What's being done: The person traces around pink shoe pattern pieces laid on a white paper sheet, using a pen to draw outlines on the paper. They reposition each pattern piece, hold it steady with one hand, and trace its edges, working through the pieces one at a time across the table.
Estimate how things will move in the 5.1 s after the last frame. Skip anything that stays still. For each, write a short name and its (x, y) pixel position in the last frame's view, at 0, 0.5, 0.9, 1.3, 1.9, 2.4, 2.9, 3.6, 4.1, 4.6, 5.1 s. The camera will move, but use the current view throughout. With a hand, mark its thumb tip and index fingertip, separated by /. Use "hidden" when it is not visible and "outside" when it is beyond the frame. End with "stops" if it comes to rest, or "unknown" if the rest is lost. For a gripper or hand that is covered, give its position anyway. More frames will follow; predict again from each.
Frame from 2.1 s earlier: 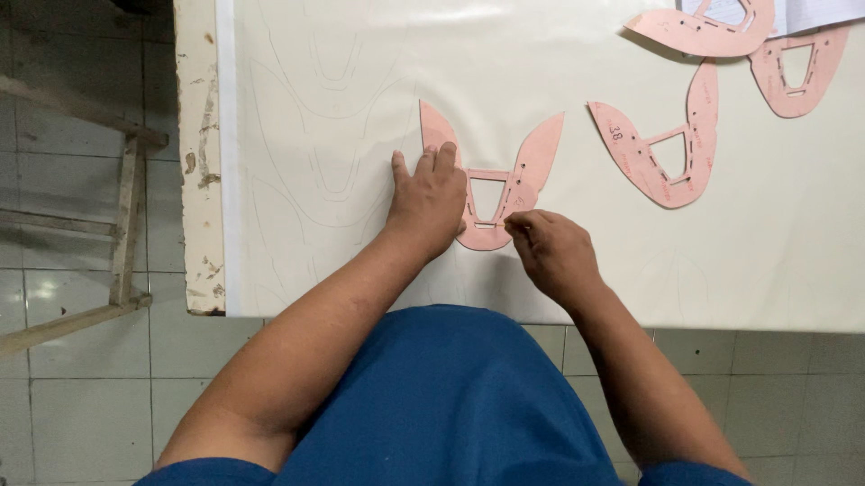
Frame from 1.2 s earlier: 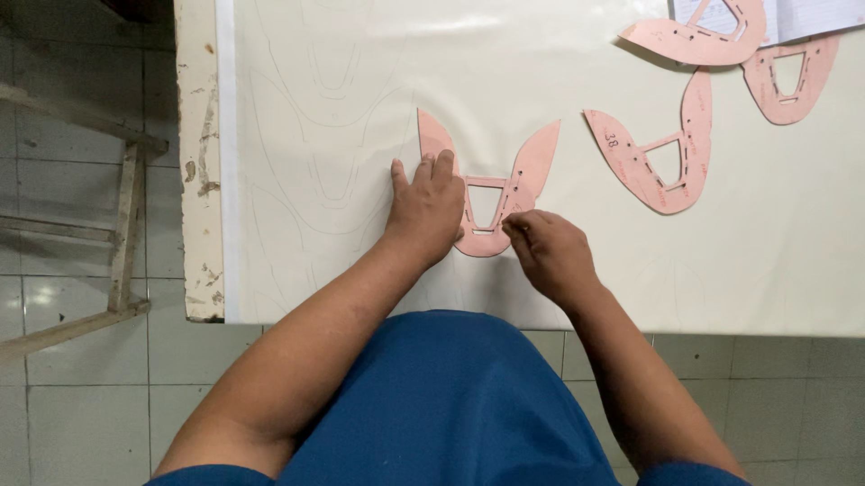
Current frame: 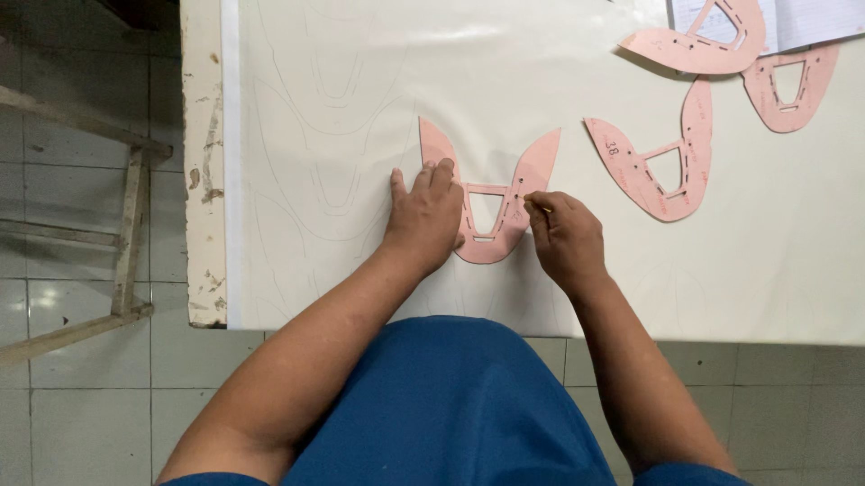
pink shoe pattern marked 39: (487, 196) (487, 196) (488, 195) (489, 195) (487, 201) (487, 211) (465, 196) (487, 121) (485, 115) stops
thin yellow pen: (532, 201) (545, 187) (482, 178) (475, 176) (469, 197) (557, 197) (565, 180) (575, 103) stops
left hand: (458, 239)/(451, 195) (457, 241)/(446, 193) (457, 239)/(446, 194) (458, 235)/(448, 191) (457, 243)/(447, 193) (462, 259)/(447, 204) (477, 225)/(468, 202) (429, 132)/(423, 88) (428, 127)/(418, 80) (429, 123)/(421, 76) (435, 128)/(420, 78)
right hand: (530, 203)/(535, 198) (537, 184)/(539, 180) (481, 181)/(479, 175) (473, 180)/(472, 174) (467, 197)/(471, 194) (544, 194)/(551, 185) (534, 194)/(539, 174) (543, 116)/(557, 97) (544, 113)/(558, 78) stops

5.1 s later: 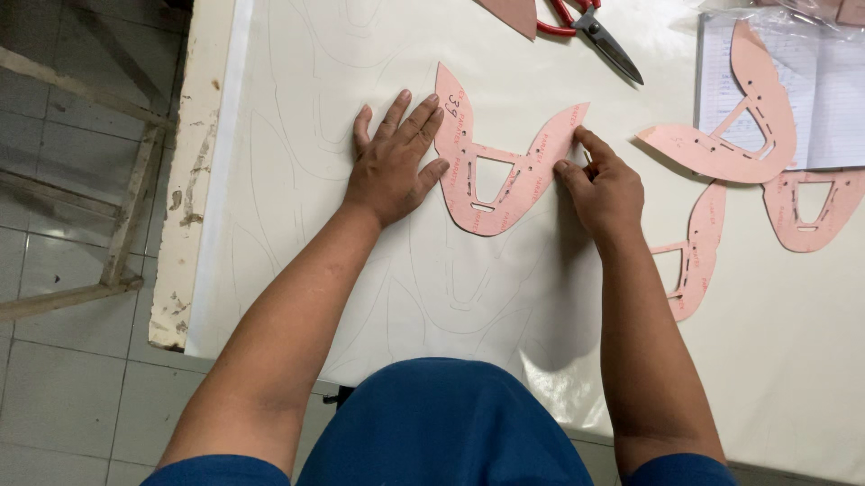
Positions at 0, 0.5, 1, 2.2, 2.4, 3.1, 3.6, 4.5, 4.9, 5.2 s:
thin yellow pen: (588, 161) (586, 160) (585, 160) (583, 159) (582, 158) (447, 158) (445, 115) (487, 110) (503, 142) (508, 149)
left hand: (444, 165)/(438, 113) (446, 169)/(437, 112) (455, 187)/(436, 113) (459, 212)/(453, 131) (460, 210)/(454, 126) (505, 191)/(501, 144) (498, 181)/(494, 146) (470, 169)/(455, 132) (464, 177)/(462, 156) (464, 195)/(465, 147)
right hand: (560, 168)/(581, 133) (556, 175)/(579, 132) (554, 176)/(579, 132) (553, 177)/(578, 132) (552, 177)/(578, 132) (445, 142)/(446, 142) (449, 97)/(452, 104) (491, 106)/(491, 111) (499, 143)/(500, 139) (507, 147)/(509, 143)

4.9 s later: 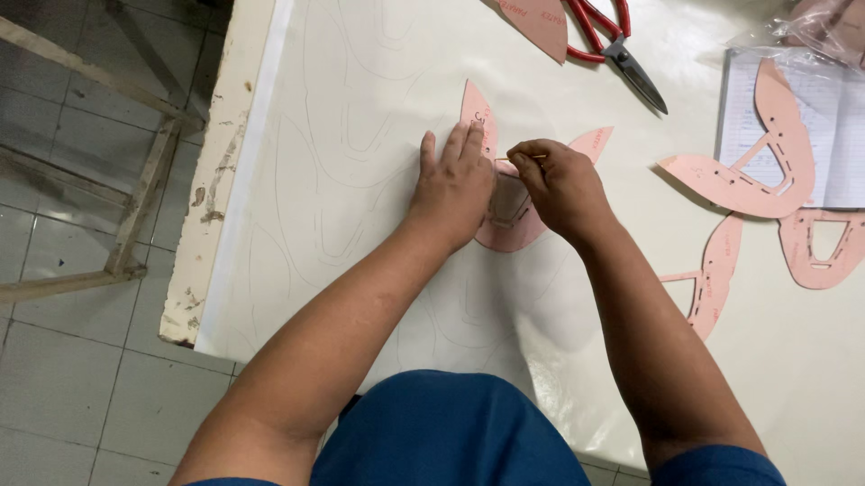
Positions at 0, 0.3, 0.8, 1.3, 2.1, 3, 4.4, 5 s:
thin yellow pen: (520, 158) (525, 165) (511, 221) (568, 170) (626, 117) (517, 251) (467, 151) (492, 66)
left hand: (479, 190)/(478, 169) (477, 208)/(482, 160) (478, 182)/(482, 149) (479, 193)/(516, 166) (473, 201)/(522, 170) (468, 209)/(476, 144) (505, 226)/(504, 196) (488, 209)/(485, 183)
right hand: (517, 159)/(517, 155) (524, 163)/(526, 159) (519, 218)/(518, 216) (563, 170)/(565, 168) (621, 113)/(621, 118) (519, 256)/(521, 247) (474, 140)/(473, 150) (495, 64)/(498, 61)

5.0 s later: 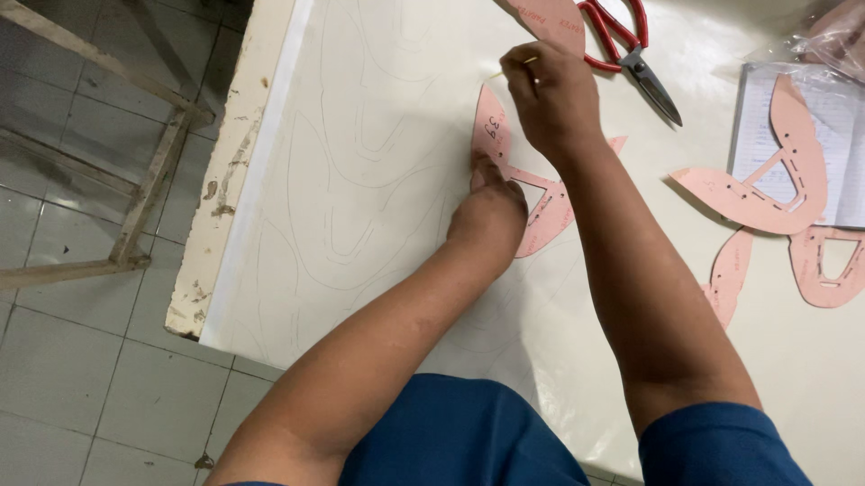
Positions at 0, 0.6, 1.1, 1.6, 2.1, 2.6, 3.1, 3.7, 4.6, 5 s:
thin yellow pen: (506, 72) (523, 181) (513, 203) (513, 224) (536, 224) (540, 221) (561, 203) (554, 203) (573, 201) (592, 181)
left hand: (495, 214)/(493, 187) (483, 210)/(487, 185) (489, 216)/(489, 191) (484, 195)/(487, 180) (485, 197)/(490, 177) (486, 197)/(491, 176) (480, 197)/(487, 181) (480, 198)/(487, 183) (483, 227)/(485, 181) (481, 225)/(481, 188)
right hand: (509, 70)/(512, 67) (526, 186)/(524, 180) (518, 208)/(516, 200) (520, 228)/(520, 220) (541, 228)/(541, 224) (543, 224)/(544, 218) (563, 203)/(565, 199) (557, 200)/(560, 198) (573, 198)/(576, 196) (588, 182)/(589, 180)

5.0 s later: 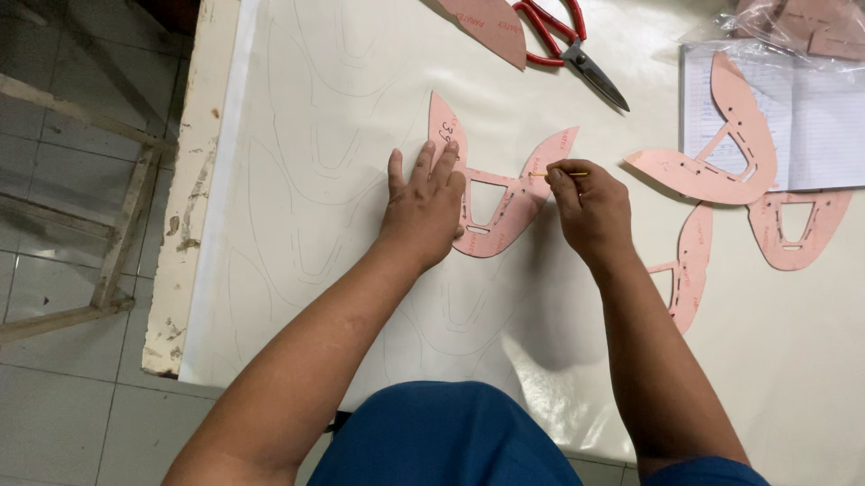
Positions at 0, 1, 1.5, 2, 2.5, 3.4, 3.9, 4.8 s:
pink shoe pattern marked 39: (492, 182) (494, 183) (492, 182) (485, 186) (485, 186) (485, 186) (482, 188) (462, 133)
pink shoe pattern marked 38: (654, 270) (654, 270) (654, 270) (651, 265) (729, 291) stops
pink shoe pattern marked 40: (485, 26) (485, 26) (485, 26) (485, 26) (485, 26) (485, 26) outside (707, 204)
red-handled scissors: (572, 54) (572, 54) (572, 54) (572, 54) (572, 54) (645, 45) stops
thin yellow pen: (558, 173) (481, 156) (472, 175) (637, 286) hidden hidden (556, 102) hidden
left hand: (457, 229)/(452, 192) (457, 223)/(455, 171) (459, 197)/(453, 179) (403, 240)/(383, 194) (368, 255)/(357, 221) (458, 114)/(457, 61) (491, 276)/(499, 237) (455, 216)/(454, 196)
right hand: (554, 175)/(556, 173) (476, 159)/(478, 154) (475, 175)/(477, 169) (594, 288)/(609, 263) (588, 228)/(597, 208) (617, 92)/(622, 51) (534, 95)/(538, 88) (498, 197)/(494, 188)

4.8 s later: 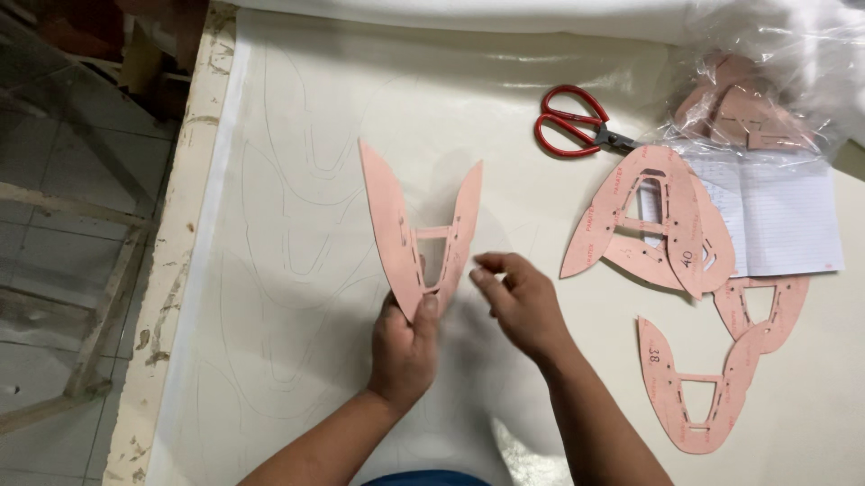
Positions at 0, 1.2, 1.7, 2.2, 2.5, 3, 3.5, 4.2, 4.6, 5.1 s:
pink shoe pattern marked 39: (428, 236) (476, 177) stops
red-handled scissors: (596, 134) (608, 134) (640, 151) stops
left hand: (433, 299)/(432, 276) (434, 208)/(424, 161) (436, 209)/(426, 159) (428, 199)/(426, 158) (428, 198)/(426, 157) (425, 197)/(423, 156) (427, 198)/(423, 156) (441, 210)/(423, 158) stops
right hand: (475, 277)/(472, 265) (570, 160)/(593, 126) (554, 179)/(579, 150) (525, 199)/(558, 164) (533, 195)/(558, 159) (531, 196)/(555, 161) stops

